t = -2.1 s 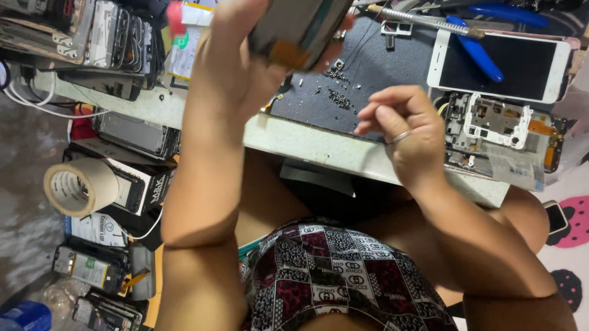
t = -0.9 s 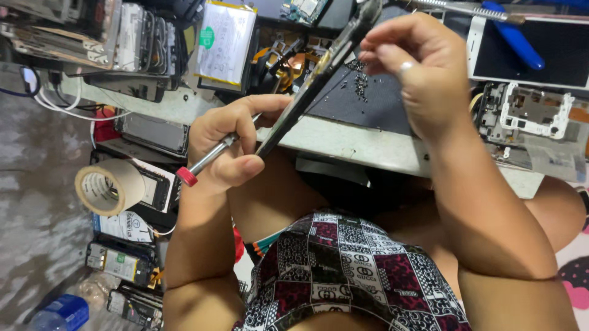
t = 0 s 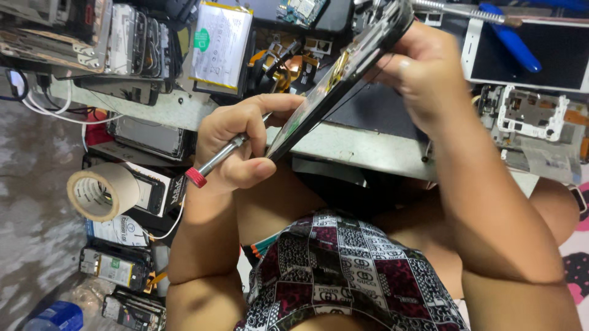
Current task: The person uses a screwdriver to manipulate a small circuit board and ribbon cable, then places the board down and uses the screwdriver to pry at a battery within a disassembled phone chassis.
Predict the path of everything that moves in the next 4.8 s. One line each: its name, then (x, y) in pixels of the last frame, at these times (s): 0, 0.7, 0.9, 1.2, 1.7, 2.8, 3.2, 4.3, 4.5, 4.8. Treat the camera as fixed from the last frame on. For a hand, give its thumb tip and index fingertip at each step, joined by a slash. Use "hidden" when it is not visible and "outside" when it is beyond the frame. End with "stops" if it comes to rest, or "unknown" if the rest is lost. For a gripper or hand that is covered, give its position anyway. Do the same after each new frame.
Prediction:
opened phone chassis with silver battery and green pull tab: (337, 80) (325, 78) (355, 101) (392, 143) (385, 136) (380, 118) (378, 119) (382, 125) stops
silver screwdriver with red cap: (228, 149) (225, 149) (250, 159) (307, 172) (322, 160) (262, 135) (272, 128) (268, 125) (271, 127) (294, 126)
left hand: (269, 165)/(256, 154) (270, 164)/(255, 152) (299, 170)/(267, 152) (339, 179)/(320, 154) (329, 159)/(335, 136) (259, 122)/(284, 106) (298, 102)/(285, 95) (291, 118)/(291, 100) (289, 121)/(293, 102) (319, 118)/(304, 106)
right hand: (372, 67)/(354, 52) (375, 74)/(357, 68) (417, 59)/(411, 45) (489, 92)/(502, 75) (544, 135)/(538, 121) (370, 163)/(365, 135) (379, 153)/(365, 136) (374, 176)/(370, 154) (381, 215)/(370, 193) (385, 202)/(374, 188)

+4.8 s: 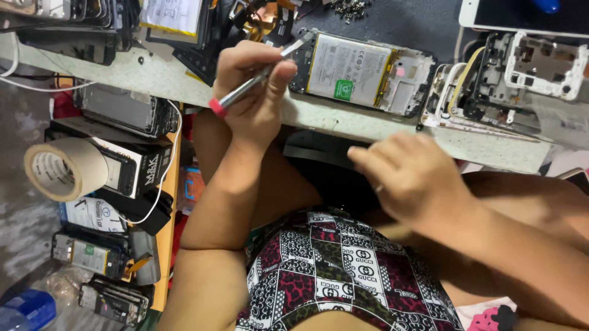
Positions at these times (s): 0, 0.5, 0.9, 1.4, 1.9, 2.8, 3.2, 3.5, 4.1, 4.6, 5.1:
opened phone chassis with silver battery and green pull tab: (362, 74) (360, 66) (362, 58) (359, 68) (358, 59) (360, 63) (359, 65) (358, 70) (358, 63) stops
silver screwdriver with red cap: (258, 77) (313, 77) (314, 78) (273, 67) (328, 75) (325, 63) (319, 62) (277, 81) (314, 101) stops
left hand: (286, 66)/(268, 52) (330, 79)/(326, 67) (340, 81)/(329, 70) (310, 69)/(289, 60) (338, 99)/(337, 65) (325, 77)/(324, 43) (324, 79)/(320, 50) (328, 77)/(304, 63) (325, 94)/(327, 91) (320, 101)/(324, 101) (344, 116)/(340, 76)
right hand: (369, 167)/(356, 151) (347, 104)/(351, 76) (340, 100)/(350, 79) (344, 98)/(355, 71) (345, 101)/(351, 70) (354, 95)/(343, 69) (358, 97)/(349, 81) (341, 102)/(346, 72) (349, 100)/(343, 86) (349, 100)/(346, 86) (343, 105)/(349, 92)

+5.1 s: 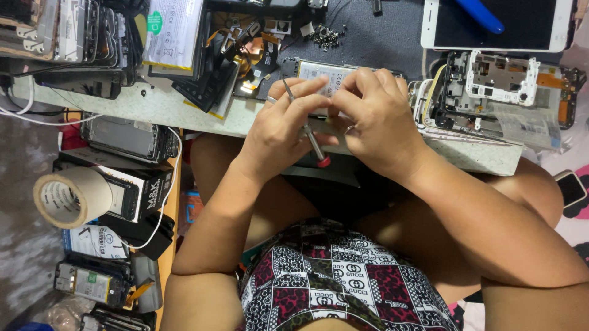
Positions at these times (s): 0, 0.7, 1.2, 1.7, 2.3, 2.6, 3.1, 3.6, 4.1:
opened phone chassis with silver battery and green pull tab: (341, 87) (337, 91) (336, 96) (339, 90) (336, 93) (335, 93) (339, 96) (338, 97) (339, 34)
silver screwdriver with red cap: (305, 124) (305, 124) (308, 135) (312, 130) (310, 122) (311, 137) (311, 130) (308, 141) (272, 101)
left hand: (333, 134)/(326, 99) (317, 119)/(320, 112) (317, 120)/(320, 113) (326, 122)/(329, 104) (326, 122)/(320, 118) (334, 128)/(327, 122) (317, 127)/(323, 121) (328, 127)/(325, 125) (307, 70)/(289, 75)
right hand: (332, 124)/(337, 113) (347, 126)/(350, 72) (346, 128)/(357, 67) (348, 127)/(360, 64) (348, 131)/(358, 63) (350, 128)/(346, 79) (351, 130)/(348, 80) (353, 129)/(346, 70) (376, 97)/(442, 28)

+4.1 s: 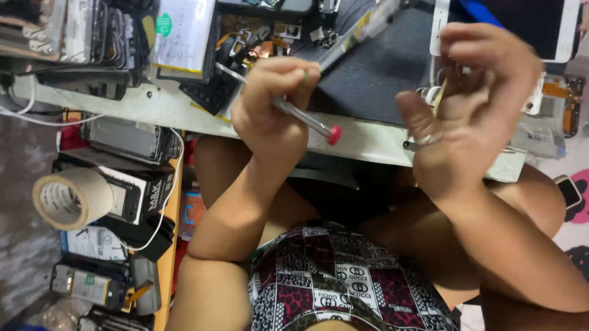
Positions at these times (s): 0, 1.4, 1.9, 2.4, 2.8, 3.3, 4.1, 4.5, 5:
opened phone chassis with silver battery and green pull tab: (354, 39) (402, 44) (403, 52) (408, 49) (407, 48) (409, 50) (423, 56) (424, 52) (421, 51)
silver screwdriver with red cap: (283, 105) (323, 90) (323, 110) (321, 120) (312, 106) (324, 104) (334, 102) (336, 97) (329, 98)
left hand: (320, 74)/(302, 79) (350, 69)/(339, 72) (356, 93)/(358, 68) (348, 91)/(342, 84) (354, 92)/(343, 73) (362, 105)/(357, 85) (371, 91)/(370, 69) (373, 85)/(372, 77) (364, 80)/(364, 66)
right hand: (391, 103)/(462, 36) (364, 60)/(400, 23) (373, 94)/(402, 26) (367, 80)/(409, 19) (361, 67)/(415, 11) (372, 71)/outside (389, 59)/(428, 17) (395, 54)/(430, 4) (392, 50)/(429, 6)

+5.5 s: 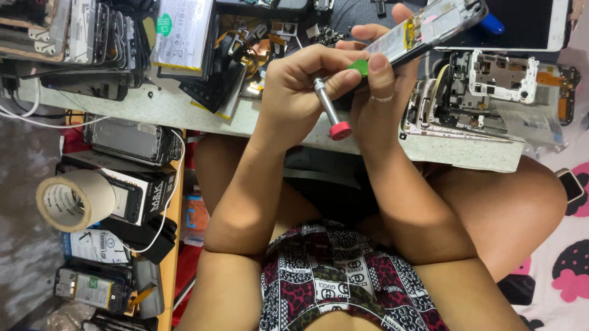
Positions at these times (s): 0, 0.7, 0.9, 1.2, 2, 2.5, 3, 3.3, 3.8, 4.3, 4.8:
opened phone chassis with silver battery and green pull tab: (407, 41) (396, 37) (395, 37) (385, 39) (404, 40) (407, 39) (411, 49) (409, 49) (405, 31) (410, 46) (344, 85)
silver screwdriver with red cap: (321, 90) (307, 77) (299, 111) (309, 85) (334, 103) (336, 98) (341, 107) (338, 101) (340, 89) (362, 118) (288, 127)
left hand: (354, 76)/(357, 68) (337, 62)/(335, 46) (335, 95)/(334, 79) (342, 69)/(340, 40) (351, 88)/(361, 75) (370, 82)/(366, 77) (361, 73)/(356, 69) (356, 67)/(349, 66) (358, 61)/(351, 60) (381, 85)/(377, 74) (322, 106)/(320, 98)
right hand: (383, 44)/outside (352, 58)/outside (359, 55)/outside (354, 67)/outside (389, 57)/outside (392, 68)/outside (380, 55)/(421, 12) (372, 59)/(418, 18) (379, 55)/(410, 13) (481, 71)/outside (372, 124)/(401, 43)

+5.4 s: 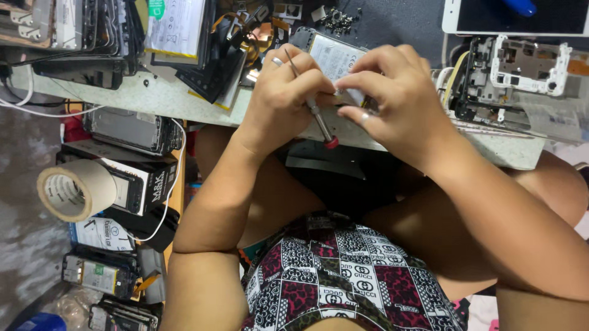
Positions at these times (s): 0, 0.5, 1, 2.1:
silver screwdriver with red cap: (310, 101) (284, 115) (261, 108) (269, 94)
left hand: (333, 96)/(326, 91) (316, 92)/(318, 72) (299, 87)/(295, 72) (301, 95)/(286, 84)
right hand: (346, 114)/(345, 87) (342, 101)/(343, 97) (335, 103)/(338, 93) (356, 87)/(350, 85)

